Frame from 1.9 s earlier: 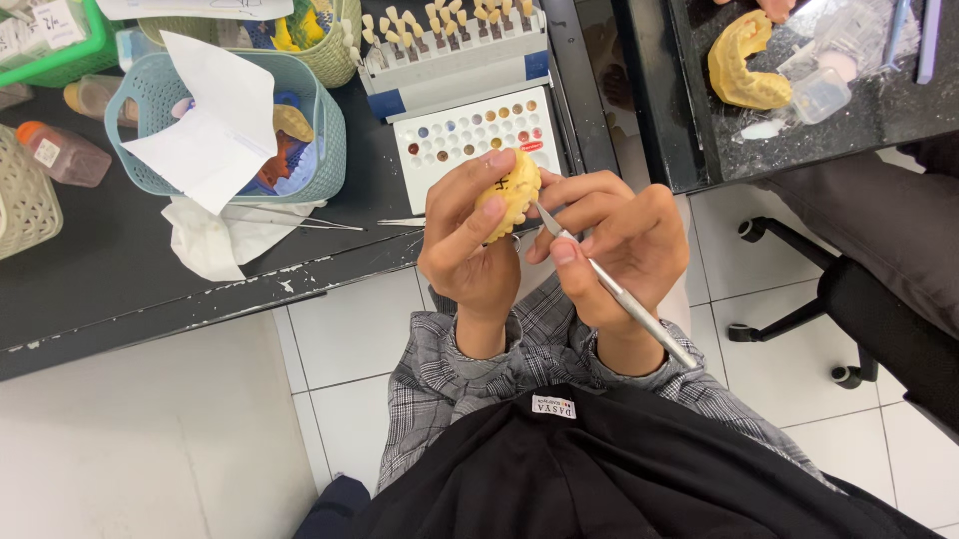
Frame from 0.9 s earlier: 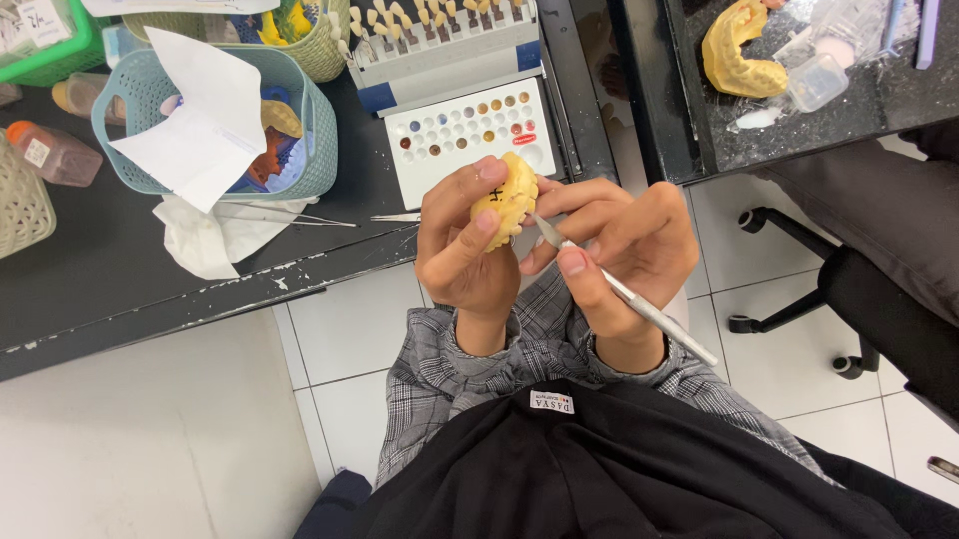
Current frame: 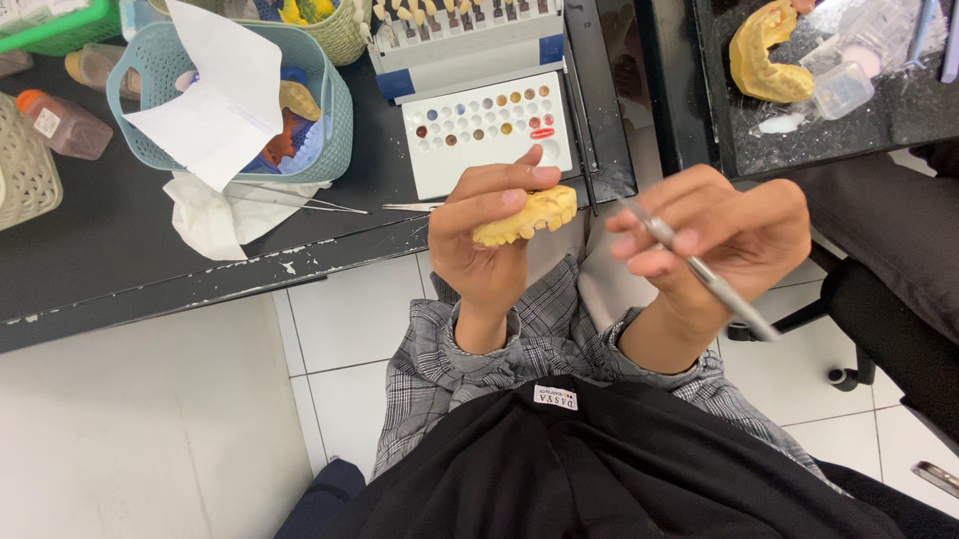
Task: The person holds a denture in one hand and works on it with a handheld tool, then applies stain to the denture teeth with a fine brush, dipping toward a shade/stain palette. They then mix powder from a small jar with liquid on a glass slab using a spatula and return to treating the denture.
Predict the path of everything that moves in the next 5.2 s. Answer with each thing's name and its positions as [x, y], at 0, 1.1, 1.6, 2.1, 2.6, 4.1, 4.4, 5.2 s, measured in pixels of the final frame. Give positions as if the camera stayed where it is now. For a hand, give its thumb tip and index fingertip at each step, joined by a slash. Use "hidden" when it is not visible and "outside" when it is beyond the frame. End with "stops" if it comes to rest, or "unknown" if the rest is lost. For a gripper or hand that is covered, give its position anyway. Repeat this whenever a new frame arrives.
yellow dental model: [527, 216] [533, 214] [547, 207] [543, 184] [541, 276] [533, 174] [546, 169] [542, 164]
silver craft knife: [701, 271] [717, 253] [738, 246] [735, 251] [747, 204] [712, 210] [668, 258] [647, 244]
left hand: [537, 200]/[508, 192] [551, 216]/[535, 188] [564, 211]/[551, 183] [560, 189]/[549, 158] [561, 277]/[537, 236] [539, 178]/[525, 159] [552, 170]/[532, 148] [538, 167]/[529, 140]
right hand: [638, 253]/[691, 229] [658, 229]/[706, 207] [680, 219]/[730, 203] [679, 242]/[682, 198] [759, 204]/[733, 169] [725, 200]/[676, 154] [599, 208]/[643, 197] [581, 194]/[620, 188]

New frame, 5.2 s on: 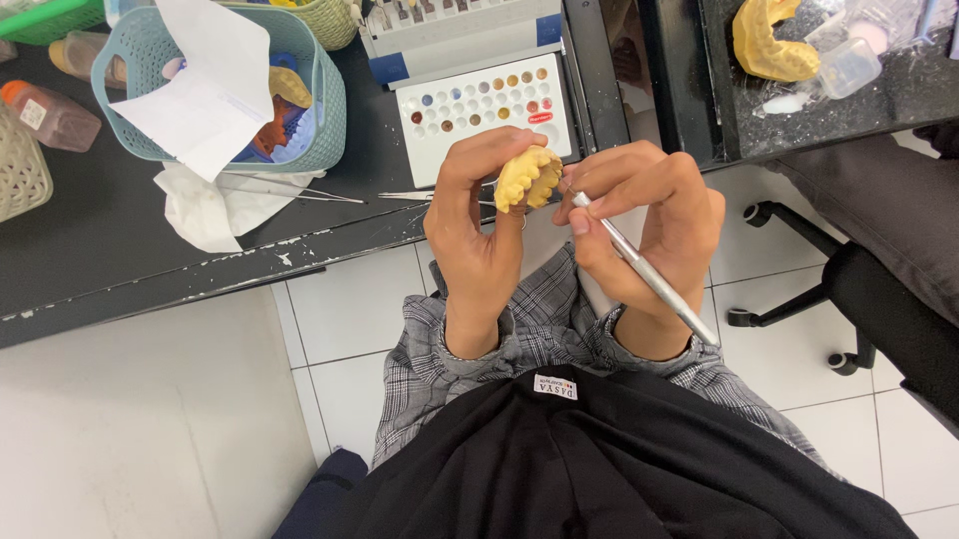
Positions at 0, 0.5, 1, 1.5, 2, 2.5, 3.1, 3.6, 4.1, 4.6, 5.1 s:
yellow dental model: [527, 175] [523, 177] [518, 173] [531, 181] [534, 171] [540, 172] [543, 172] [540, 170] [263, 205] outside [116, 310]
silver craft knife: [632, 258] [623, 262] [668, 254] [670, 273] [667, 285] [671, 278] [668, 273] [666, 267] [529, 184] [340, 192] [349, 168]
left hand: [523, 178]/[513, 151] [525, 184]/[516, 151] [532, 184]/[537, 151] [533, 194]/[560, 155] [541, 183]/[562, 143] [542, 183]/[556, 128] [548, 182]/[559, 126] [539, 179]/[553, 127] [251, 219]/[206, 177] outside [79, 324]/[91, 275]
right hand: [566, 207]/[604, 201] [562, 219]/[598, 209] [619, 210]/[654, 199] [609, 241]/[642, 225] [607, 233]/[643, 224] [615, 224]/[647, 215] [617, 218]/[647, 212] [612, 222]/[641, 212] [449, 189]/[444, 160] [218, 264]/[200, 240] [252, 265]/[237, 211]

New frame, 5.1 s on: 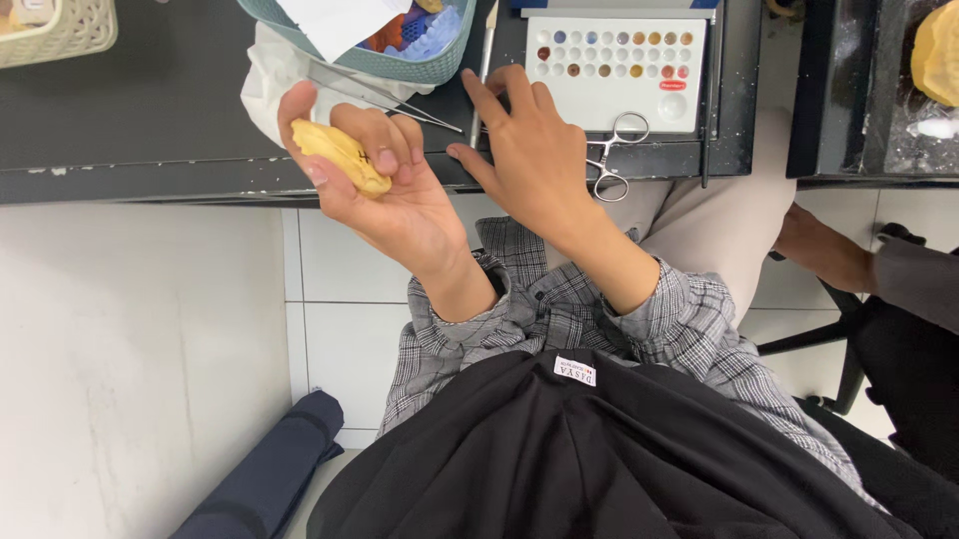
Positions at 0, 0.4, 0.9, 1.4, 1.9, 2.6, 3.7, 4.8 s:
yellow dental model: [340, 156] [431, 108] [543, 95] [738, 32] [906, 2] [936, 13] [949, 8] outside
fine black-handled brush: [713, 67] [713, 67] [790, 51] outside outside outside outside outside
left hand: [299, 162]/[316, 96] [374, 112]/[436, 64] [499, 100]/[542, 37] [725, 42]/outside [902, 14]/outside [937, 20]/outside [944, 13]/outside outside
right hand: [452, 151]/[468, 69] [718, 86]/[727, 48] [772, 121]/[800, 84] outside outside outside outside outside

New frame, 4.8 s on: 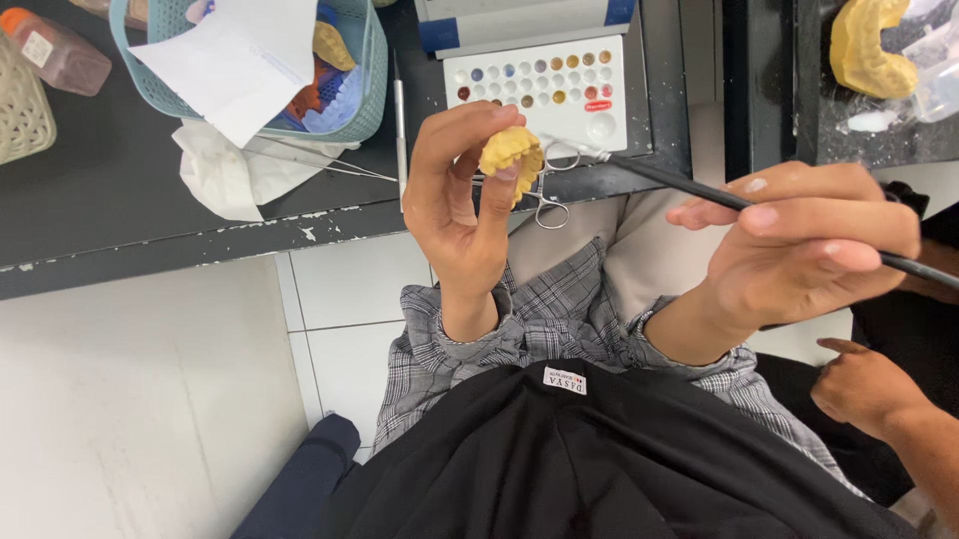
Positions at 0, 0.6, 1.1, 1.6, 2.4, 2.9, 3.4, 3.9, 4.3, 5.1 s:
yellow dental model: [512, 153] outside outside outside outside outside outside outside outside outside
fine black-handled brush: [745, 205] outside outside outside outside outside outside outside outside outside
left hand: [511, 158]/[499, 130] outside outside outside outside outside outside outside outside outside
right hand: [859, 268]/[793, 194] outside outside outside outside outside outside outside outside outside

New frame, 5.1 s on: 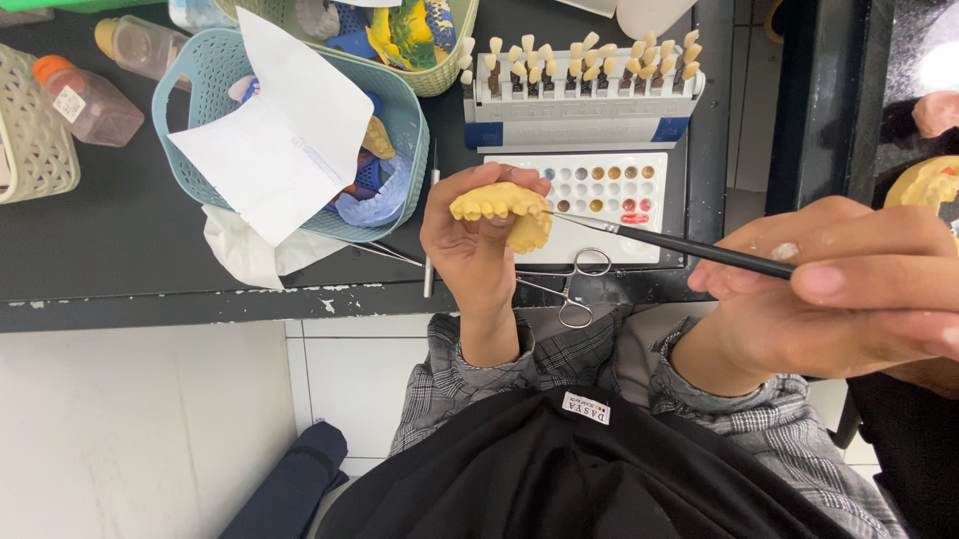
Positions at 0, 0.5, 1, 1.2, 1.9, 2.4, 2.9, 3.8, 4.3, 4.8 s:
yellow dental model: [503, 205] [512, 208] [508, 208] [508, 203] [509, 200] [520, 205] [522, 208] [523, 207] stops
fine black-handled brush: [773, 268] [764, 278] [761, 283] [772, 278] [765, 280] [734, 278] [733, 281] [740, 267] [746, 272] [761, 276]
left hand: [504, 210]/[492, 167] [513, 217]/[500, 180] [507, 217]/[496, 181] [509, 205]/[496, 168] [510, 206]/[495, 167] [520, 206]/[488, 179] [525, 208]/[490, 183] [520, 203]/[493, 178] [522, 204]/[495, 179] [529, 204]/[500, 171]
right hand: [868, 318]/[886, 251] [885, 353]/[813, 268] [905, 341]/[814, 260] [904, 343]/[816, 263] [898, 350]/[796, 267] [845, 345]/[785, 272] [847, 353]/[774, 267] [867, 344]/[791, 254] [878, 338]/[786, 256] [884, 357]/[775, 266]

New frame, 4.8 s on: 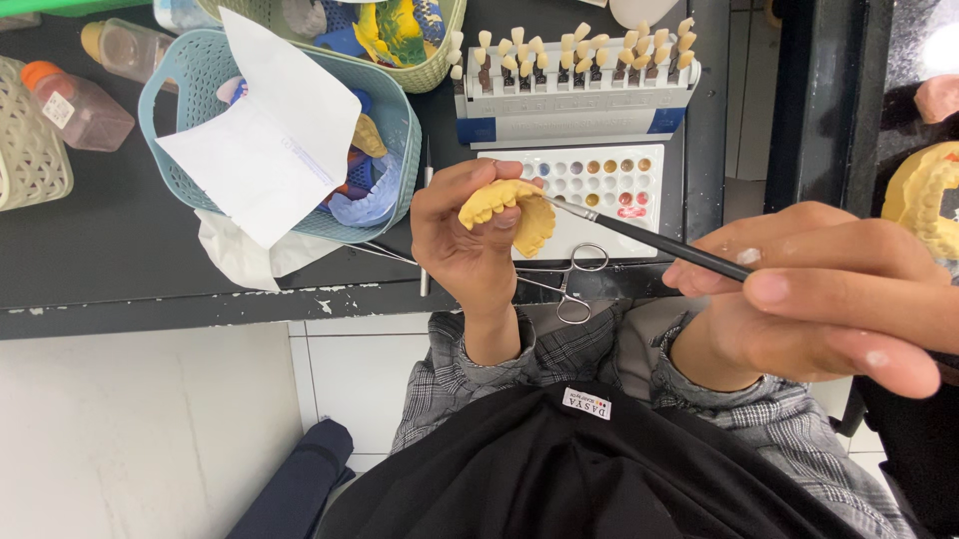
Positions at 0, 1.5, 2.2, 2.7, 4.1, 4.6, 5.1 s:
fine black-handled brush: [746, 275] [731, 271] [750, 274] [744, 285] [748, 289] [754, 301] [772, 293]
left hand: [513, 207]/[482, 175] [521, 211]/[476, 186] [522, 211]/[487, 188] [523, 213]/[490, 191] [510, 205]/[501, 164] [514, 208]/[495, 178] [516, 208]/[495, 180]
right hand: [872, 358]/[761, 265] [790, 327]/[788, 270] [845, 354]/[821, 279] [819, 344]/[828, 311] [836, 344]/[801, 284] [824, 341]/[801, 290] [876, 363]/[796, 290]

